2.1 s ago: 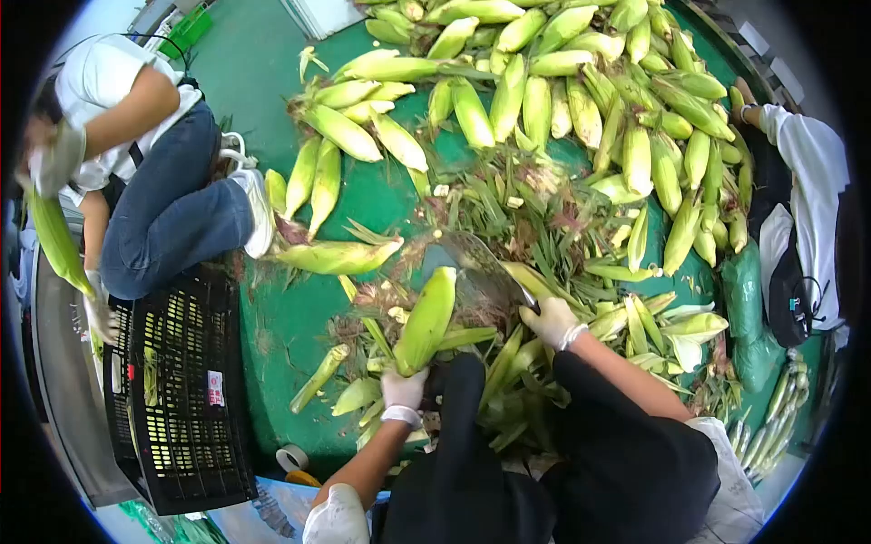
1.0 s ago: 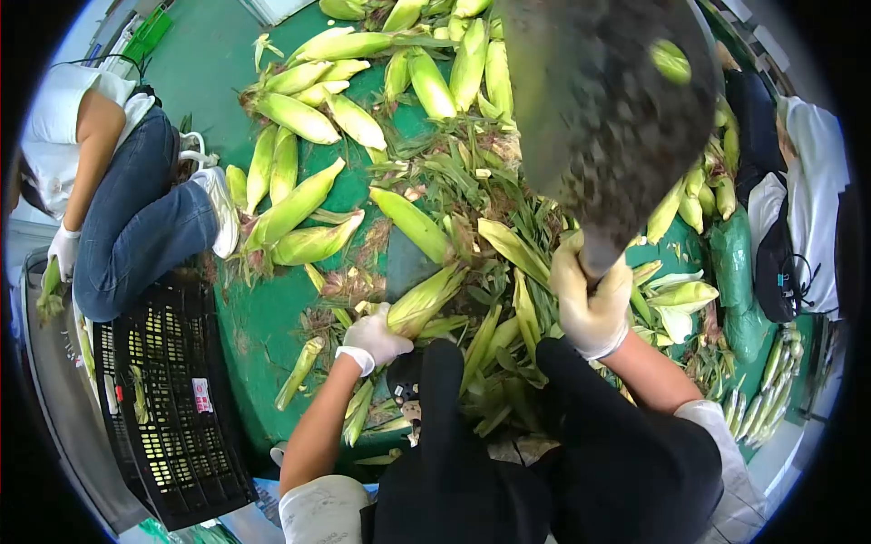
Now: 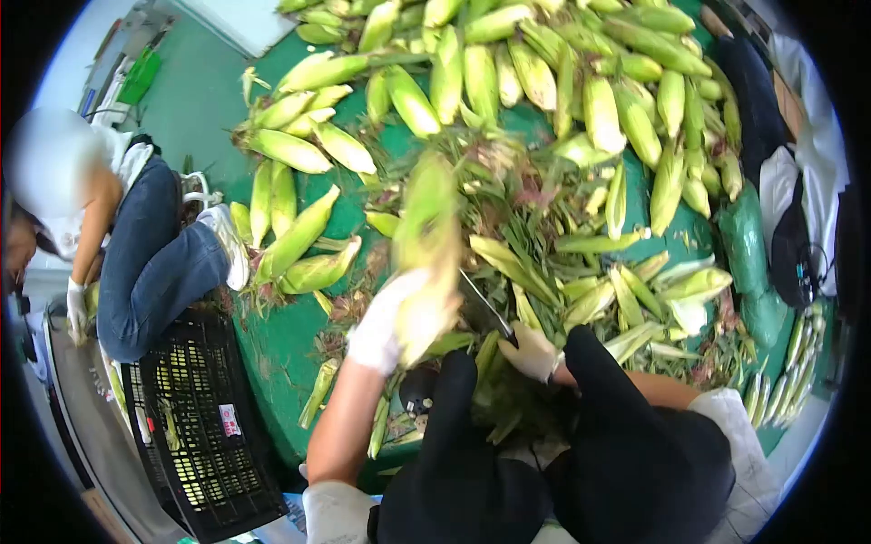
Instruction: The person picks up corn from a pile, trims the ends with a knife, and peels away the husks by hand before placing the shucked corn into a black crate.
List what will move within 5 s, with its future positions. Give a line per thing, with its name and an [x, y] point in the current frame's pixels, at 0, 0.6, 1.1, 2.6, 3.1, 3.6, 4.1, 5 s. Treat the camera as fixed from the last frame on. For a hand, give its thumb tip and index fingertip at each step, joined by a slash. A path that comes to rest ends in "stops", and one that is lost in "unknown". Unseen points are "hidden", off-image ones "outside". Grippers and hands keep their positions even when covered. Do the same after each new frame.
cleaver knife: [485, 302] [469, 293] [453, 244] [488, 246] [499, 137] [477, 282] [464, 297] [470, 289]
ear of corn in green husk: [427, 252] [637, 32] hidden hidden hidden hidden hidden hidden
ear of corn in green husk: [298, 234] [305, 224] [346, 305] [405, 306] [423, 299] [404, 352] [401, 360] hidden
ear of corn in green husk: hidden hidden hidden hidden hidden hidden [94, 339] [331, 208]
left hand: [422, 269]/[448, 269] [289, 240]/[275, 227] [343, 352]/[326, 337] [468, 346]/[446, 304] [421, 341]/[393, 308] [406, 355]/[417, 350] [387, 342]/[412, 344] [328, 235]/[310, 201]
right hand: [500, 341]/[513, 339] [506, 340]/[517, 343] [500, 300]/[512, 297] [528, 295]/[542, 295] [523, 287]/[539, 278] [509, 323]/[525, 316] [498, 340]/[511, 332] [505, 337]/[513, 344]

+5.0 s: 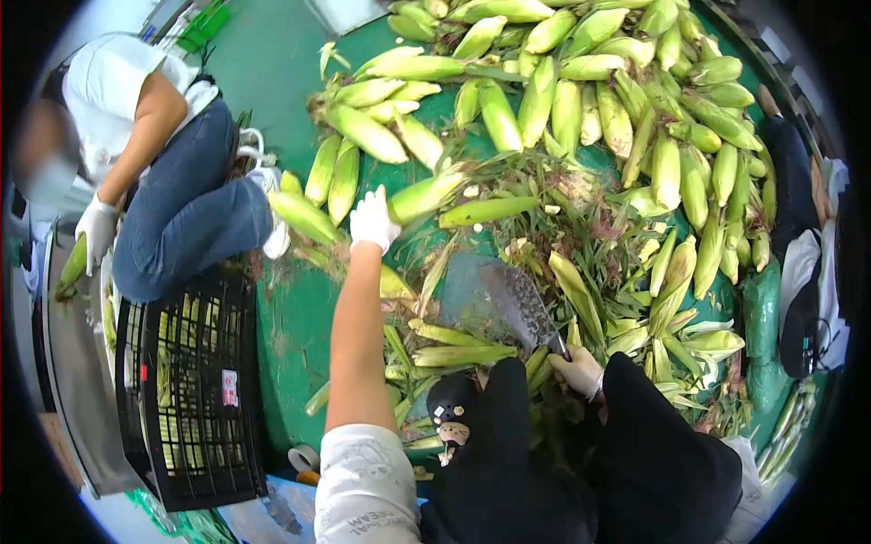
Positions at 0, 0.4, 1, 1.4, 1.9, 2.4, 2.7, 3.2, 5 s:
cleaver knife: [524, 307] [552, 282] [517, 269] [519, 297] [708, 197] [524, 312] [539, 337] [529, 326] [612, 302]
ear of corn in green husk: [422, 197] [482, 286] [479, 319] [471, 316] [453, 332] [441, 337] [518, 273] hidden hidden
ear of corn in green husk: hidden hidden hidden hidden hidden [109, 207] [109, 207] [109, 207] [477, 316]
left hand: [393, 224]/[382, 186] [446, 323]/[433, 291] [478, 338]/[450, 302] [469, 337]/[442, 304] [402, 328]/[407, 315] [413, 352]/[381, 320] [448, 255]/[462, 239] [478, 126]/[451, 117] [503, 340]/[514, 322]
right hand: [549, 359]/[553, 368] [578, 353]/[591, 346] [553, 329]/[566, 328] [549, 333]/[561, 336] [604, 298]/[608, 301] [552, 363]/[565, 359] [557, 382]/[555, 382] [559, 380]/[564, 377] [631, 346]/[645, 350]

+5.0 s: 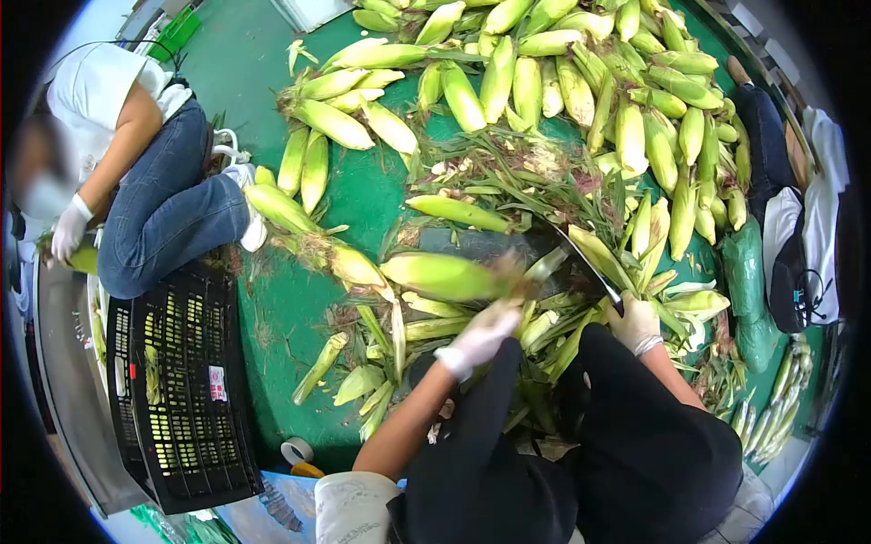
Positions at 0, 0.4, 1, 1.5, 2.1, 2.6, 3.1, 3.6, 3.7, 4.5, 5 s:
cleaver knife: [585, 264] [573, 258] [502, 265] [504, 235] [528, 286] [508, 263] [468, 132] [507, 235] [509, 208] [533, 226] [552, 274]
ear of corn in green husk: [444, 276] [464, 248] [470, 282] [447, 318] [667, 70] [682, 96] stops
ear of corn in green husk: hidden [359, 219] [359, 219] [359, 219] [359, 219] [350, 214] [444, 277] [442, 286] [448, 259] [465, 294] [639, 84]
left hand: [477, 307]/[486, 288] [441, 271]/[435, 232] [463, 317]/[437, 287] [468, 307]/[455, 307] [619, 62]/[624, 62] [386, 217]/[345, 229] [427, 322]/[408, 292] [486, 321]/[448, 299] [485, 297]/[448, 262] [464, 313]/[475, 286] [613, 93]/[619, 90]
right hand: [609, 306]/[624, 309] [601, 304]/[613, 307] [539, 310]/[551, 303] [539, 304]/[550, 302] [531, 316]/[538, 327] [533, 315]/[541, 328] [524, 246]/[539, 242] [537, 275]/[553, 280] [543, 259]/[561, 265] [536, 298]/[547, 290] [549, 317]/[554, 327]

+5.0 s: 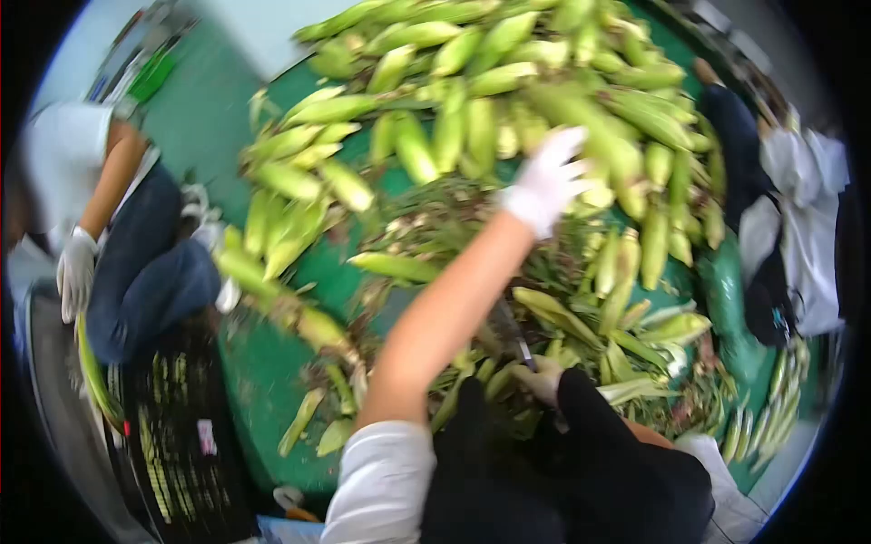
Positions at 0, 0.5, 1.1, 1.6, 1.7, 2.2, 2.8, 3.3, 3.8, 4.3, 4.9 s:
cleaver knife: [512, 326] [488, 315] [449, 315] [410, 266] [432, 310] [471, 190] [480, 340] [462, 324] [403, 381] [434, 278] [449, 320]
ear of corn in green husk: [297, 237] [290, 242] [391, 349] [398, 327] [396, 333] [385, 337] [516, 168] hidden hidden hidden hidden
ear of corn in yellowish husk: [323, 330] [323, 330] [323, 330] [323, 330] [323, 330] [323, 330] [323, 330] [313, 322] [404, 317] [407, 322] [351, 358]
left hand: [558, 142]/[567, 133] [299, 268]/[280, 252] [390, 379]/[366, 358] [407, 345]/[382, 323] [404, 353]/[381, 330] [368, 346]/[358, 334] [501, 156]/[523, 157] [338, 317]/[314, 341] [410, 389]/[402, 365] [416, 349]/[386, 321] [357, 362]/[331, 325]
right hand: [510, 370]/[517, 377] [512, 374]/[522, 378] [496, 359]/[500, 344] [445, 330]/[462, 326] [465, 340]/[478, 338] [480, 321]/[490, 325] [488, 372]/[497, 388] [490, 371]/[498, 387] [482, 396]/[487, 380] [462, 320]/[482, 319] [482, 358]/[498, 360]

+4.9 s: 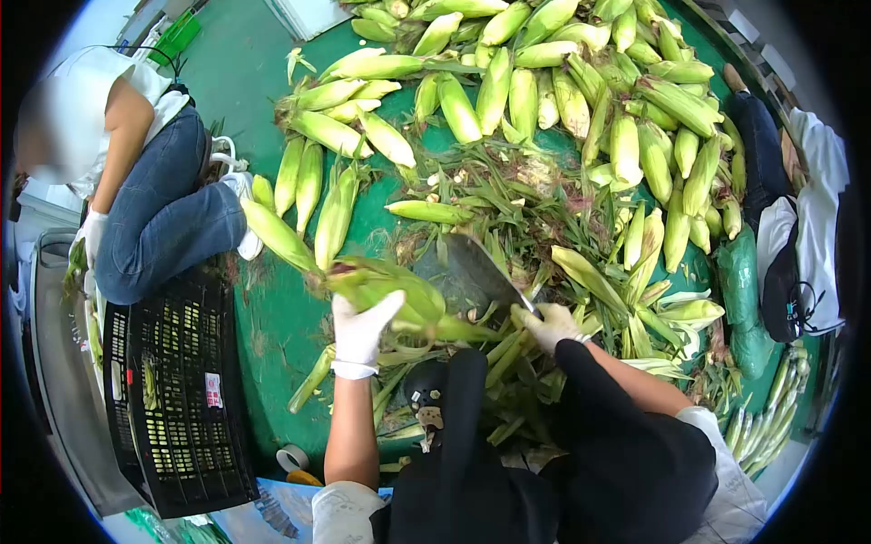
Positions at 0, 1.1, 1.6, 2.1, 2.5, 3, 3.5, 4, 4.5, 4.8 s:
cleaver knife: [487, 272] [499, 227] [521, 199] [512, 285] [517, 298] [506, 283] [490, 172] [498, 269] [570, 213] [447, 333]
ear of corn in yellowish husk: [395, 295] [470, 307] [443, 301] [467, 234] [680, 69] hidden hidden hidden hidden hidden
ear of corn with red silk: hidden hidden hidden [328, 146] [328, 146] [287, 174] [417, 296] [410, 298] [463, 264] [460, 286]
left hand: [401, 299]/[375, 262] [448, 358]/[428, 319] [419, 357]/[397, 333] [444, 292]/[446, 282] [653, 115]/[623, 87] [324, 180]/[311, 193] [404, 339]/[389, 297] [437, 341]/[410, 310] [436, 291]/[420, 254] [437, 330]/[414, 301]
right hand: [519, 311]/[530, 318] [522, 276]/[535, 285] [529, 285]/[534, 281] [532, 330]/[544, 348] [527, 332]/[536, 347] [528, 335]/[537, 347] [528, 273]/[537, 273] [526, 312]/[540, 323] [580, 289]/[588, 297] [519, 368]/[523, 351]

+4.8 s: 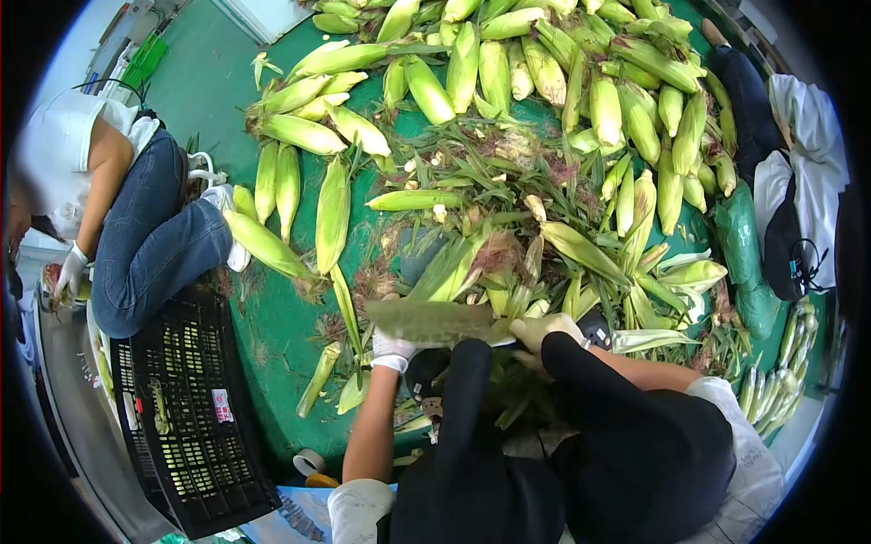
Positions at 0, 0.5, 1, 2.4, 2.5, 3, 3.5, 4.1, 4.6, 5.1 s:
cleaver knife: [438, 322] [519, 233] [483, 259] [478, 265] [479, 267] [452, 130] [483, 242] [486, 262] [483, 333] [458, 328]
ear of corn with red silk: [446, 272] [442, 295] [452, 277] [660, 47] [660, 47] hidden hidden hidden hidden hidden
ear of corn in green husk: [332, 215] [332, 215] [332, 215] [332, 215] [331, 195] [429, 271] [384, 293] [411, 294] [523, 187] [674, 22]
left hand: [431, 318]/[405, 292] [440, 330]/[405, 318] [436, 307]/[423, 283] [425, 110]/[409, 101] [347, 179]/[311, 177] [428, 314]/[404, 290] [380, 290]/[372, 264] [374, 294]/[377, 294] [475, 157]/[489, 160] [289, 112]/[266, 139]
right hand: [516, 351]/[519, 333] [556, 272]/[572, 268] [517, 302]/[527, 297] [514, 307]/[523, 322] [513, 311]/[525, 326] [497, 247]/[519, 249] [516, 283]/[532, 284] [507, 305]/[524, 323] [526, 367]/[528, 357] [529, 363]/[531, 348]

